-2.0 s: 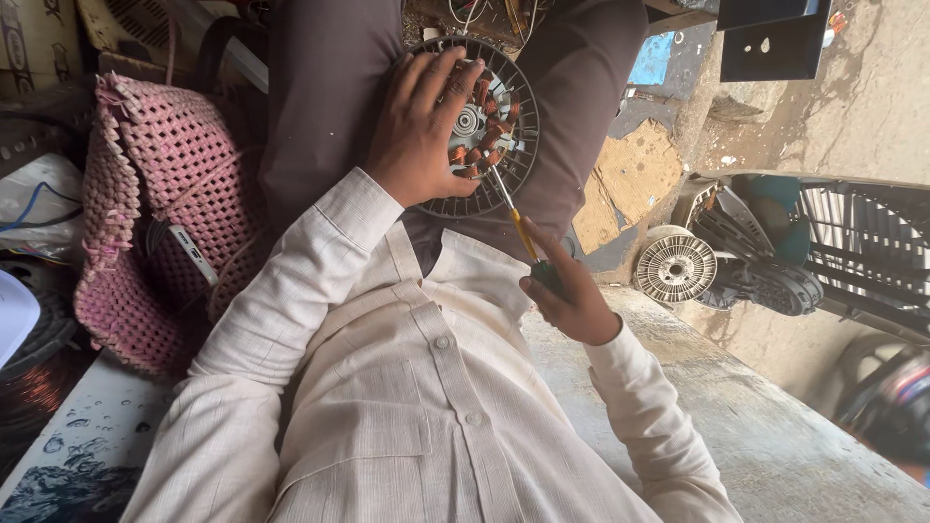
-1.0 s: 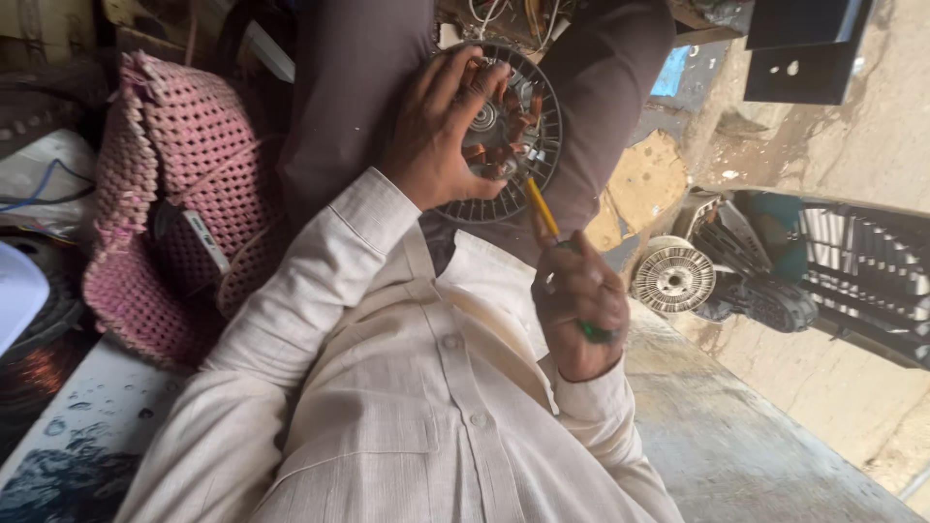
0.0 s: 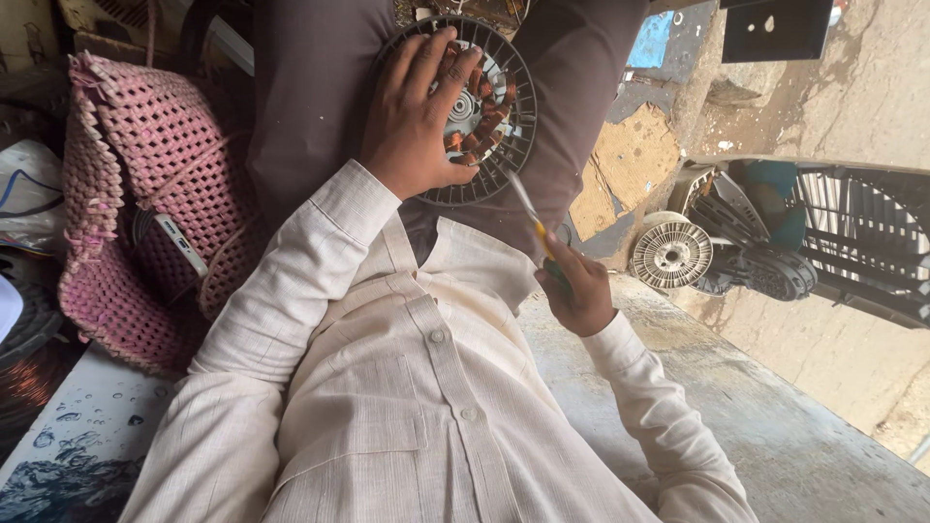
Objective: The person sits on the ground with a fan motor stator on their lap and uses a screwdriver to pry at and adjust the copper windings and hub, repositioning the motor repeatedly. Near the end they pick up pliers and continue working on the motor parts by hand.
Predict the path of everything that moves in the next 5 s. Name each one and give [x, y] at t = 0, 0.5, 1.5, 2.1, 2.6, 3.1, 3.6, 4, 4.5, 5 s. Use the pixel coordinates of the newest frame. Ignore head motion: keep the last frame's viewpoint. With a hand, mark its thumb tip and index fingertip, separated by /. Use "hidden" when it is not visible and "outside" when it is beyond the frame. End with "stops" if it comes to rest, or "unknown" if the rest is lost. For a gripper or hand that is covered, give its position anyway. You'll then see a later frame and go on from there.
green and yellow screwdriver: [539, 230] [517, 214] [516, 202] [550, 221] [555, 210] [560, 159] [573, 174] [579, 208] [540, 225] [541, 225]
left hand: [469, 164]/[474, 52] [463, 173]/[480, 55] [462, 166]/[478, 56] [461, 165]/[477, 54] [464, 165]/[480, 54] [466, 162]/[481, 54] [468, 162]/[479, 59] [473, 162]/[466, 47] [472, 182]/[489, 52] [487, 150]/[498, 33]
right hand: [538, 269]/[545, 228] [536, 260]/[539, 228] [526, 242]/[530, 197] [574, 262]/[575, 234] [590, 249]/[573, 220] [596, 178]/[573, 163] [610, 202]/[589, 180] [612, 257]/[609, 222] [561, 262]/[554, 231] [567, 265]/[556, 234]

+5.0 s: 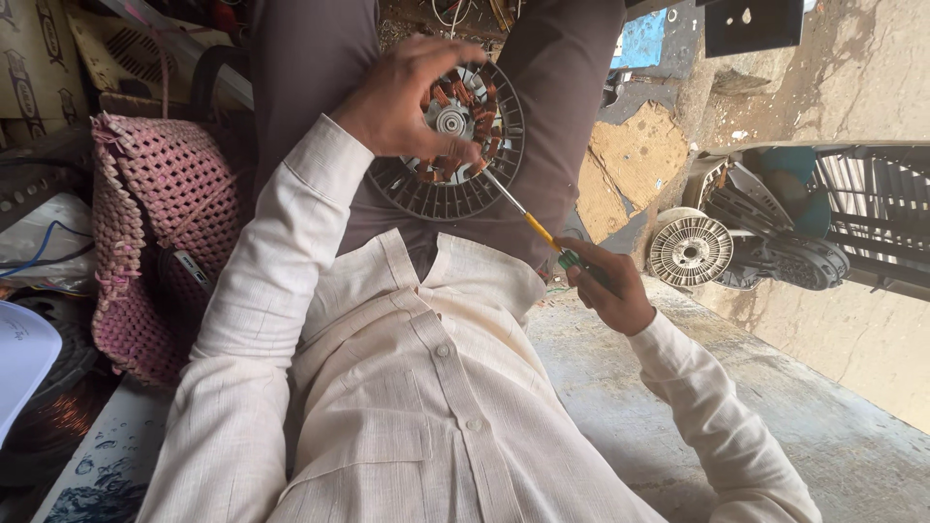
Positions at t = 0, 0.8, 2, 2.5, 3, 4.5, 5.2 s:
green and yellow screwdriver: [542, 232] [527, 226] [514, 226] [504, 245] [520, 222] [519, 242] [513, 237]
left hand: [477, 165]/[478, 54] [475, 112]/[474, 64] [468, 102]/[469, 63] [470, 123]/[468, 61] [461, 200]/[481, 96] [460, 191]/[481, 83] [463, 190]/[485, 80]
right hand: [570, 270]/[558, 240] [543, 265]/[536, 230] [529, 267]/[527, 229] [524, 274]/[505, 232] [532, 258]/[528, 213] [526, 278]/[520, 232] [517, 262]/[512, 224]

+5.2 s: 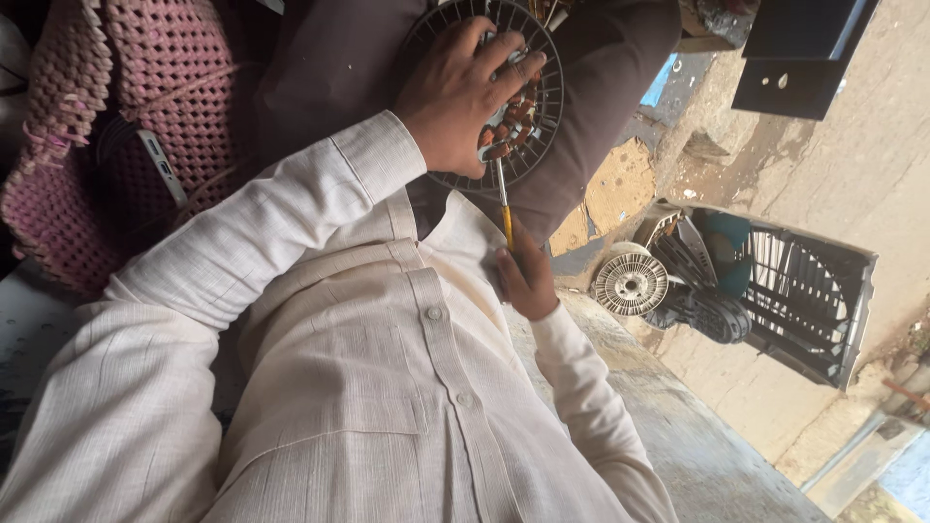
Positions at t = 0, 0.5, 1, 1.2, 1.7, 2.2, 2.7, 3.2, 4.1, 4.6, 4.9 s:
green and yellow screwdriver: [507, 225] [521, 240] [523, 239] [521, 225] [502, 211] [531, 211] [544, 225] [525, 220] [522, 216] [535, 217] [534, 218]
left hand: [474, 163]/[537, 58] [481, 155]/[527, 41] [491, 155]/[533, 50] [483, 168]/[531, 54] [482, 155]/[532, 56] [479, 162]/[532, 64] [477, 177]/[533, 64] [464, 164]/[528, 59] [469, 162]/[531, 54] [482, 170]/[530, 61] [493, 162]/[530, 59]
right hand: [505, 250]/[508, 212] [527, 255]/[503, 217] [524, 262]/[502, 225] [515, 245]/[509, 208] [489, 221]/[478, 208] [530, 192]/[526, 194] [529, 253]/[521, 237] [521, 250]/[522, 235] [522, 245]/[524, 226] [541, 251]/[533, 202] [542, 252]/[532, 203]

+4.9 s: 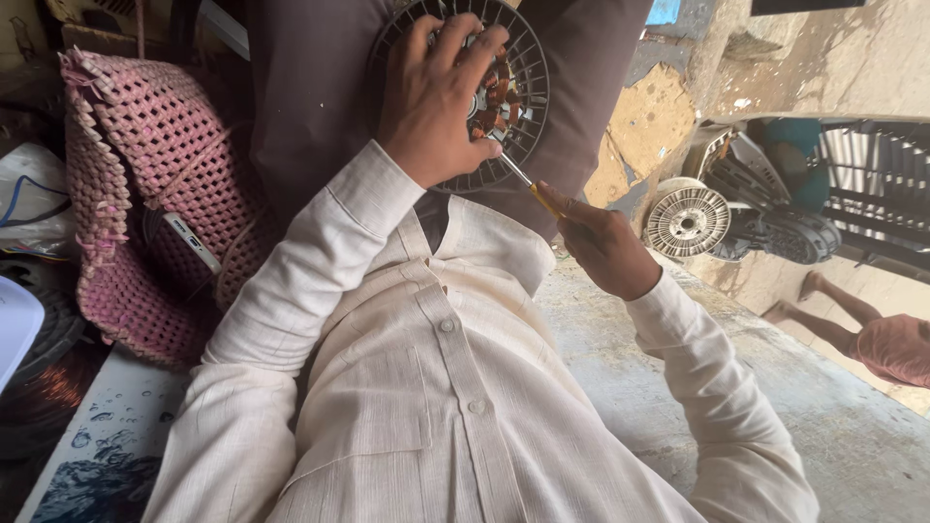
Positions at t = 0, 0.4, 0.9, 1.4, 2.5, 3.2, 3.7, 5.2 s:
fan motor stator with copper windings: [468, 90] [470, 88] [463, 102] [457, 107] [461, 113] [457, 118] [489, 109] [433, 134]
green and yellow screwdriver: [545, 199] [531, 200] [559, 115] [528, 115] outside outside stops
black ribbed plastic spool: [462, 92] [460, 93] [459, 92] [458, 97] [466, 110] stops
left hand: [492, 150]/[501, 37] [492, 150]/[506, 31] [458, 168]/[501, 46] [465, 174]/[490, 51] [480, 189]/[488, 48] [477, 70]/[474, 38] [436, 96]/[439, 68] [395, 58]/[403, 25]
right hand: [564, 228]/[541, 181] [545, 239]/[535, 184] [558, 180]/[572, 126] [527, 188]/[547, 134] outside [504, 101]/[510, 51] [553, 126]/[516, 43] outside

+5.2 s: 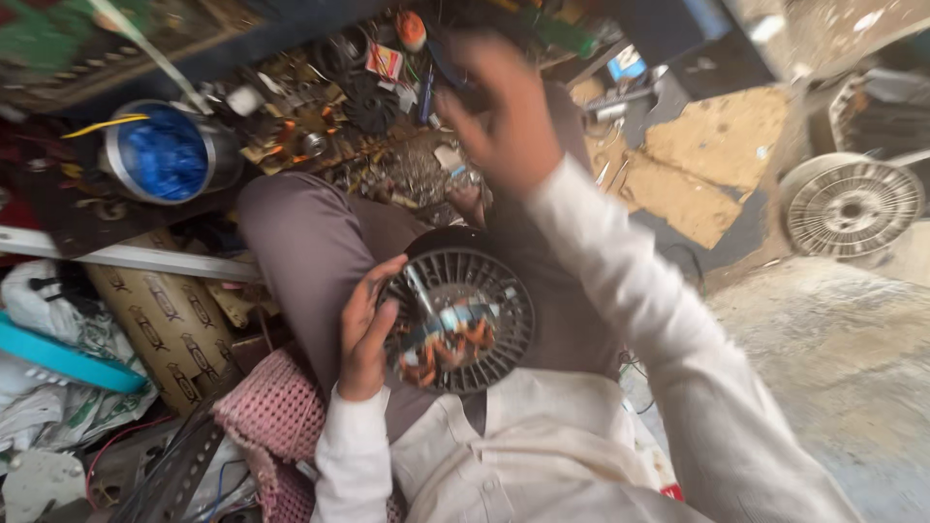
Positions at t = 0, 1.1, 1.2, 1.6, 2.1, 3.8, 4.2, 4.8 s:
fan motor stator with copper windings: [445, 337] [448, 348] [449, 346] [448, 325] [454, 347] [398, 330] [408, 333] [446, 340]
left hand: [389, 306]/[395, 267] [343, 328]/[372, 288] [342, 328]/[372, 288] [340, 311]/[374, 279] [337, 317]/[375, 283] [379, 354]/[338, 351] [380, 357]/[345, 352] [386, 347]/[365, 308]

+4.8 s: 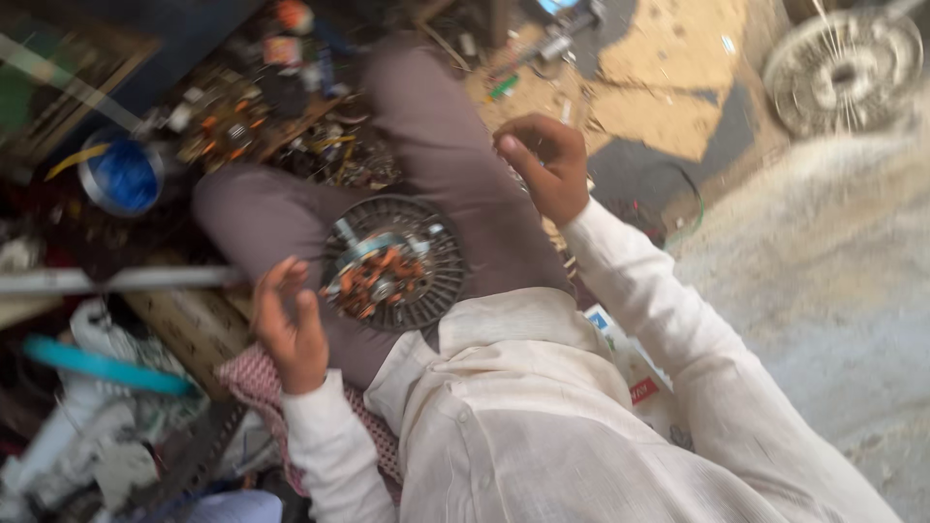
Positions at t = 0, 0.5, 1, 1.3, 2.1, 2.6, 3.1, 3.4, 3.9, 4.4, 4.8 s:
fan motor stator with copper windings: [375, 276] [373, 273] [368, 279] [355, 288] [353, 283] [359, 281] stops
long-nose pliers: hidden hidden hidden outside [454, 286] [454, 288] [448, 281] [444, 279] [445, 279] [441, 282] [461, 281]
left hand: [313, 287]/[298, 261] [344, 284]/[343, 255] [360, 294]/[347, 263] [355, 300]/[326, 268] [421, 301]/[393, 267] [425, 298]/[413, 266] [416, 298]/[391, 263] [417, 301]/[397, 270] [419, 296]/[390, 268] [424, 290]/[400, 264] [434, 298]/[411, 268]
right hand: [511, 130]/[496, 121] outside [330, 13]/outside [347, 0]/outside [490, 309]/[459, 303] [485, 305]/[456, 303] [475, 290]/[449, 289] [477, 286]/[450, 295] [472, 293]/[448, 285] [471, 297]/[443, 293] [482, 322]/[471, 317]

